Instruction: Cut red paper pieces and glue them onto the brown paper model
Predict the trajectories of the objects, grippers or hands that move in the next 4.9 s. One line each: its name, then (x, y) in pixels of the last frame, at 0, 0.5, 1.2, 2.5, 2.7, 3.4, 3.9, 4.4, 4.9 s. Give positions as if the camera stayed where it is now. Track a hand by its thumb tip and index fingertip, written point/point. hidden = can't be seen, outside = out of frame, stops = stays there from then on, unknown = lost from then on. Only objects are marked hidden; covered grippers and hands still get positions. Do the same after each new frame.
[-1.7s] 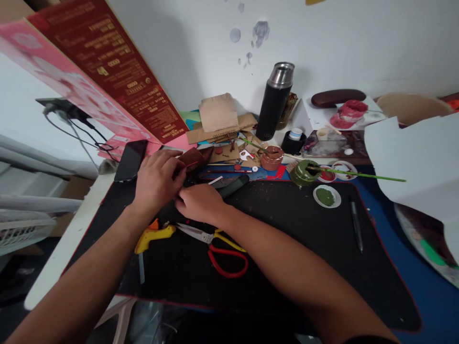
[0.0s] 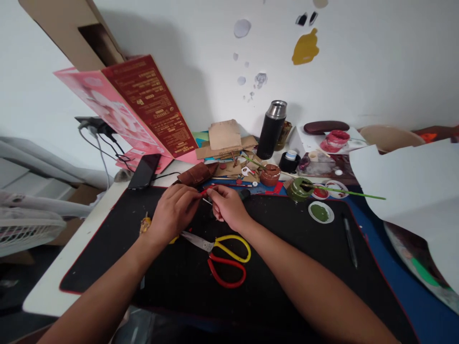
brown paper model: (196, 175) (196, 175) (195, 175) (196, 184) (197, 185) (199, 188) (197, 188) (194, 182) (191, 177)
small red paper strip: (203, 194) (205, 196) (201, 200) (197, 192) (198, 192) (202, 193) (203, 194) (202, 196) (200, 208)
left hand: (199, 197)/(202, 199) (202, 203)/(205, 201) (178, 183)/(180, 180) (185, 194)/(183, 198) (185, 195)/(183, 199) (190, 197)/(190, 201) (188, 198)/(190, 199) (182, 189)/(184, 190) (181, 183)/(182, 179)
right hand: (205, 188)/(209, 196) (205, 189)/(210, 198) (203, 193)/(209, 200) (200, 183)/(206, 194) (202, 184)/(207, 194) (206, 186)/(209, 195) (206, 186)/(209, 195) (204, 189)/(210, 199) (202, 200)/(209, 208)

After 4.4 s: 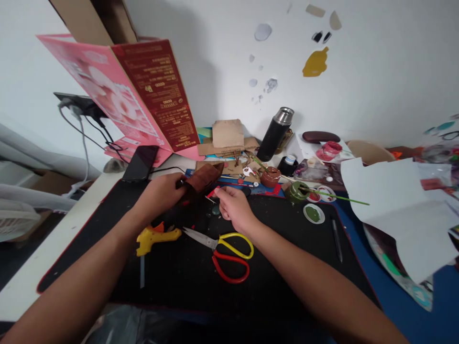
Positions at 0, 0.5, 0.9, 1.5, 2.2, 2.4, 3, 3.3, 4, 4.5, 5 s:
small red paper strip: (211, 194) (210, 206) (220, 214) (238, 219) stops
yellow hot glue gun: (152, 239) (152, 239) (152, 239) (161, 237) (119, 219) (127, 211) (170, 185) (179, 185) (180, 177) (162, 211) (178, 209)
left hand: (186, 185)/(186, 186) (183, 179)/(182, 175) (170, 189)/(170, 183) (166, 243)/(173, 230) (141, 245)/(174, 231) (150, 243)/(190, 224) (170, 248)/(201, 231) (156, 259)/(162, 256) (248, 261)/(245, 253) (199, 257)/(200, 258) (188, 237)/(188, 231)
right hand: (211, 186)/(216, 196) (211, 197)/(215, 206) (221, 211)/(222, 218) (243, 218)/(243, 224) (191, 238)/(190, 222) (181, 233)/(179, 210) unknown

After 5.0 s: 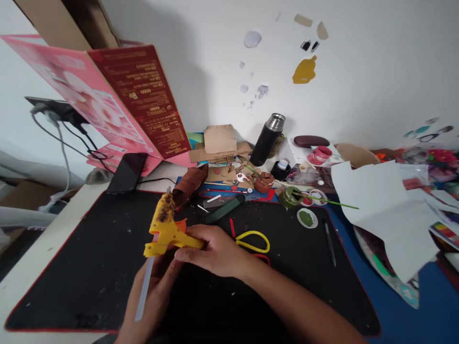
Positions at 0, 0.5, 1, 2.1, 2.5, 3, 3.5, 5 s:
yellow hot glue gun: (166, 232) (180, 221) (200, 216) (222, 202) (223, 204) stops
left hand: (181, 254)/(181, 245) (197, 246)/(194, 239) (199, 248)/(199, 245) (180, 193)/(178, 180) (176, 190)/(180, 180) (187, 189)/(181, 176) (187, 186)/(181, 178) (190, 193)/(186, 180)
right hand: (169, 259)/(166, 247) (182, 245)/(174, 234) (184, 248)/(185, 227) (209, 205)/(203, 212) (211, 209)/(204, 213) (214, 210)/(208, 213) (214, 212)/(208, 215) (213, 212)/(206, 217)

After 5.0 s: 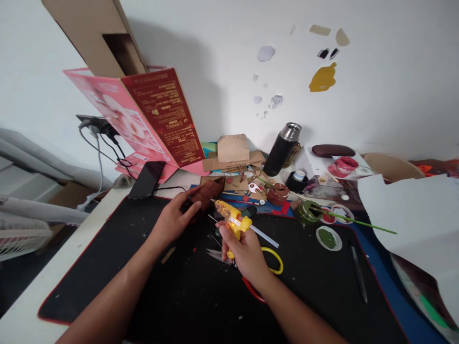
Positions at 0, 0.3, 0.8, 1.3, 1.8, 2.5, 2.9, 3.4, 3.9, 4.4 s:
yellow hot glue gun: (233, 219) (233, 219) (234, 220) (234, 220) (234, 218) (240, 218) (242, 216) stops
left hand: (201, 202)/(198, 188) (206, 210)/(197, 186) (203, 208)/(196, 186) (204, 206)/(201, 190) (207, 216)/(202, 191) (205, 210)/(196, 189) (209, 215)/(200, 191) stops
right hand: (221, 224)/(215, 228) (222, 224)/(217, 226) (221, 224)/(217, 226) (220, 223)/(216, 227) (221, 224)/(216, 226) (227, 220)/(220, 224) (231, 219)/(224, 229) (232, 217)/(228, 231) (231, 218)/(230, 233) (231, 217)/(232, 235)

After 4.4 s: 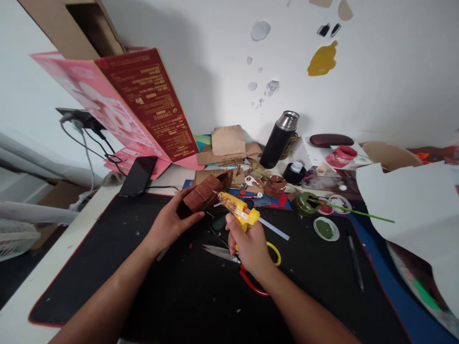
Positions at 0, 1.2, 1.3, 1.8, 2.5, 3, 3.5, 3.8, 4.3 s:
yellow hot glue gun: (240, 211) (237, 212) (237, 212) (233, 214) (236, 213) (232, 215) (229, 217) (228, 218) (226, 219)
right hand: (227, 212)/(228, 230) (223, 214)/(228, 233) (223, 214)/(228, 234) (221, 218)/(226, 237) (222, 217)/(228, 236) (220, 221)/(225, 240) (217, 223)/(223, 241) (215, 225)/(222, 242) (213, 226)/(222, 245)

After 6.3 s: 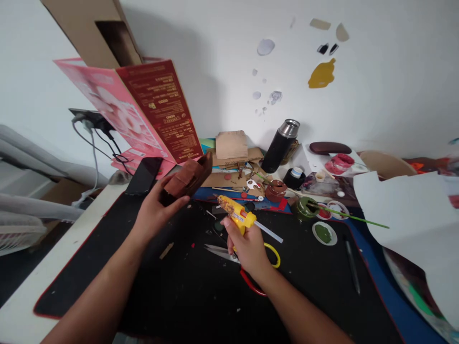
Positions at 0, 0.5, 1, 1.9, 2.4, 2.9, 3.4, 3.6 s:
brown paper model: (186, 179) (141, 163) (147, 164) (178, 175) (182, 177) (186, 179) (189, 181) (190, 181)
yellow hot glue gun: (237, 214) (194, 237) (166, 248) (170, 249) stops
left hand: (190, 195)/(177, 176) (152, 178)/(140, 164) (156, 179)/(145, 164) (182, 192)/(172, 174) (186, 194)/(175, 177) (190, 197)/(179, 178) stops
right hand: (224, 218)/(222, 230) (190, 248)/(200, 240) (166, 262)/(179, 240) (240, 242)/(239, 228) (240, 236)/(240, 231) (240, 234)/(241, 232) (240, 243)/(238, 231) (239, 243)/(237, 230)

